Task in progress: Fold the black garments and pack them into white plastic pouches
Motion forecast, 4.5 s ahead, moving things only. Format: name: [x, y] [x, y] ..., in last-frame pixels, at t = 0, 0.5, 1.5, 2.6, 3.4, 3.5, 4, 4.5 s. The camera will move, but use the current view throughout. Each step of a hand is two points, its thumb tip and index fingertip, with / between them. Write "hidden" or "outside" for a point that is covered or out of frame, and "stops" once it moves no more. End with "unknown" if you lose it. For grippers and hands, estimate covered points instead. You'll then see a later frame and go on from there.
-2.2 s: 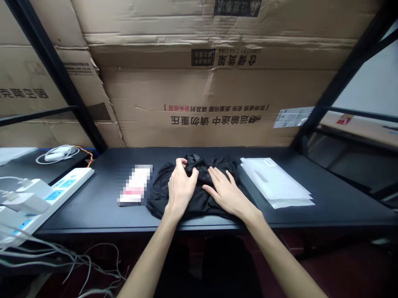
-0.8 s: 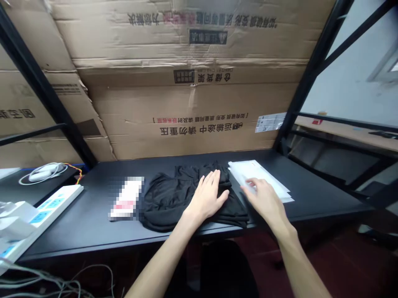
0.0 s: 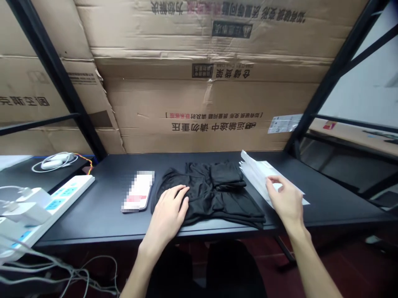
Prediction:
black garment: [226, 175] [226, 175] [226, 175] [226, 175] [231, 181] [230, 176] [233, 176] [238, 176]
white plastic pouch: [266, 176] [268, 173] [193, 183] [197, 166] [208, 167] [205, 167] [208, 164] [209, 159]
left hand: [186, 197]/[190, 188] [185, 203]/[189, 190] [185, 203]/[177, 201] [185, 177]/[187, 178] [213, 181]/[226, 177] [212, 178]/[224, 175] [214, 178]/[227, 174] [207, 167]/[211, 160]
right hand: [268, 181]/[266, 181] [266, 180]/[265, 179] [223, 184]/[219, 185] [251, 181]/[242, 181] [238, 187]/[240, 187] [239, 183]/[240, 181] [227, 170]/[225, 168] [237, 169]/[235, 168]

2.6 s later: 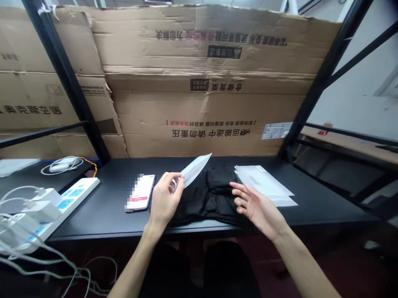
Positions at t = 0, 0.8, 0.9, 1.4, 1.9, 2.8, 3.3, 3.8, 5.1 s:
black garment: [221, 180] [225, 184] [224, 179] [225, 179] [230, 179] [221, 190] [220, 187] [221, 183] [218, 176]
white plastic pouch: [193, 170] [204, 171] [202, 171] [204, 169] [205, 164] [202, 170] [207, 164] [206, 165] [205, 169]
left hand: [183, 180]/[184, 181] [209, 184]/[221, 181] [208, 182]/[219, 178] [209, 181]/[221, 177] [203, 171]/[206, 164] [202, 177]/[205, 177] [205, 175]/[208, 174] [206, 178]/[210, 177] [211, 179]/[215, 172]
right hand: [241, 183]/[233, 184] [230, 189]/[232, 189] [231, 185]/[231, 184] [220, 173]/[219, 172] [230, 173]/[228, 171] [219, 187]/[220, 185] [218, 182]/[217, 178] [221, 179]/[222, 173] [218, 168]/[216, 166]

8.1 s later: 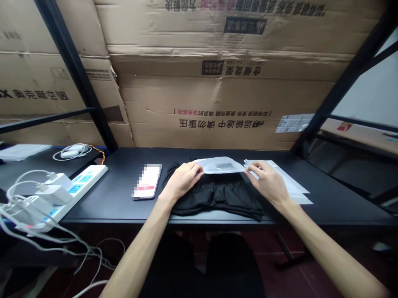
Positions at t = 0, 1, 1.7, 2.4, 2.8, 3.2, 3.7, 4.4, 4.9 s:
white plastic pouch: [220, 166] [215, 148] [217, 153] stops
black garment: [213, 194] [213, 194] [213, 194] [219, 187] [215, 185] [216, 188] [214, 189] [212, 188] [210, 188]
left hand: [201, 172]/[201, 174] [204, 184]/[208, 175] [204, 185]/[209, 178] [198, 161]/[198, 158] [196, 161]/[198, 160] [195, 163]/[199, 162] [193, 162]/[194, 161] stops
right hand: [247, 171]/[246, 172] [226, 152]/[216, 146] [218, 157]/[216, 151] [229, 163]/[229, 160] [229, 166]/[228, 162] [234, 169]/[228, 160] [229, 164]/[229, 162] [229, 161]/[230, 160] [227, 162]/[222, 164]

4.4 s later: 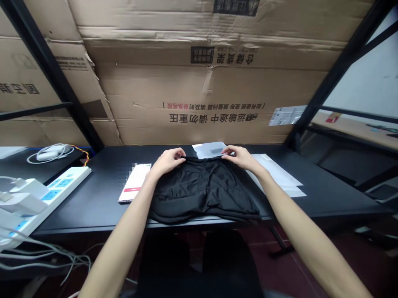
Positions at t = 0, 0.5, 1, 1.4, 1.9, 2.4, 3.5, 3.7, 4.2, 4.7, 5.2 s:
black garment: [204, 186] [203, 186] [204, 185] [205, 187] [207, 186] [205, 186] [206, 187] [206, 183] [205, 175] [205, 173] [199, 173]
left hand: [185, 160]/[185, 159] [185, 159]/[184, 159] [184, 158]/[185, 158] [182, 169]/[184, 170] [182, 178]/[184, 181] [163, 186]/[170, 186] [155, 204]/[158, 203] [153, 198]/[155, 196] [155, 172]/[155, 175] [160, 167]/[161, 169] [154, 180]/[152, 173]
right hand: [222, 156]/[223, 155] [221, 157]/[216, 160] [224, 157]/[225, 157] [235, 169]/[233, 170] [236, 180]/[234, 181] [252, 194]/[243, 190] [262, 206]/[257, 203] [263, 194]/[260, 194] [247, 161]/[248, 164] [234, 164]/[236, 166] [221, 169]/[218, 156]

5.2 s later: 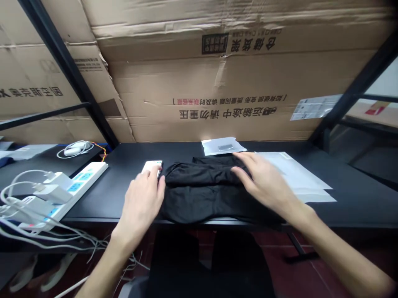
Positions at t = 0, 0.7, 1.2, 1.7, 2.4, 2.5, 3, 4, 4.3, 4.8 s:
black garment: [210, 172] [216, 172] [224, 171] [226, 167] [227, 170] [227, 170] [248, 169] [248, 171] [247, 170] [239, 178]
white plastic pouch: [292, 171] [292, 171] [292, 171] [292, 171] [292, 171] [292, 171] [292, 171] [292, 170] [283, 173] [211, 157]
left hand: [165, 177]/[163, 170] [179, 180]/[176, 172] [221, 188]/[221, 176] [234, 192]/[236, 181] [208, 178]/[201, 168] [211, 176]/[201, 165] [237, 176]/[238, 158] [265, 185]/[257, 167] [264, 185]/[254, 169] [227, 158]/[232, 151]
right hand: [234, 168]/[231, 155] [189, 196]/[187, 175] [230, 192]/[224, 170] [237, 191]/[231, 172] [222, 195]/[223, 175] [219, 195]/[222, 176] [241, 207]/[230, 182] [279, 174]/[278, 179] [291, 170]/[288, 172] [236, 157]/[230, 156]

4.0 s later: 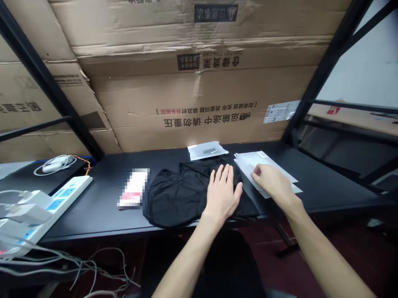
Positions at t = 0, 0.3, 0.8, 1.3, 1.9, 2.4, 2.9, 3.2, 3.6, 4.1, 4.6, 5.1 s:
black garment: [226, 172] [225, 171] [214, 179] [214, 179] [226, 178] [226, 175] [227, 167] [237, 171] [234, 182] [214, 197] [210, 191] [206, 190]
white plastic pouch: [262, 168] [255, 171] [191, 162] [192, 170] [190, 174] [186, 174] [186, 174] [186, 174] [196, 173] [196, 168] stops
left hand: [241, 183]/[234, 167] [241, 184]/[233, 170] [205, 162]/[210, 155] [205, 178]/[209, 178] [227, 192]/[225, 177] [229, 179]/[226, 177] [228, 169]/[224, 170] [241, 183]/[236, 176] [201, 186]/[199, 180] [196, 174]/[197, 177] [192, 170]/[194, 172] [199, 174]/[201, 174]
right hand: [254, 172]/[254, 176] [263, 168]/[262, 170] [214, 160]/[210, 159] [226, 183]/[223, 180] [235, 195]/[231, 195] [237, 193]/[233, 194] [227, 174]/[222, 170] [235, 172]/[231, 169] [237, 174]/[230, 171] [216, 188]/[211, 186] [210, 186]/[209, 182] [206, 179]/[204, 178]

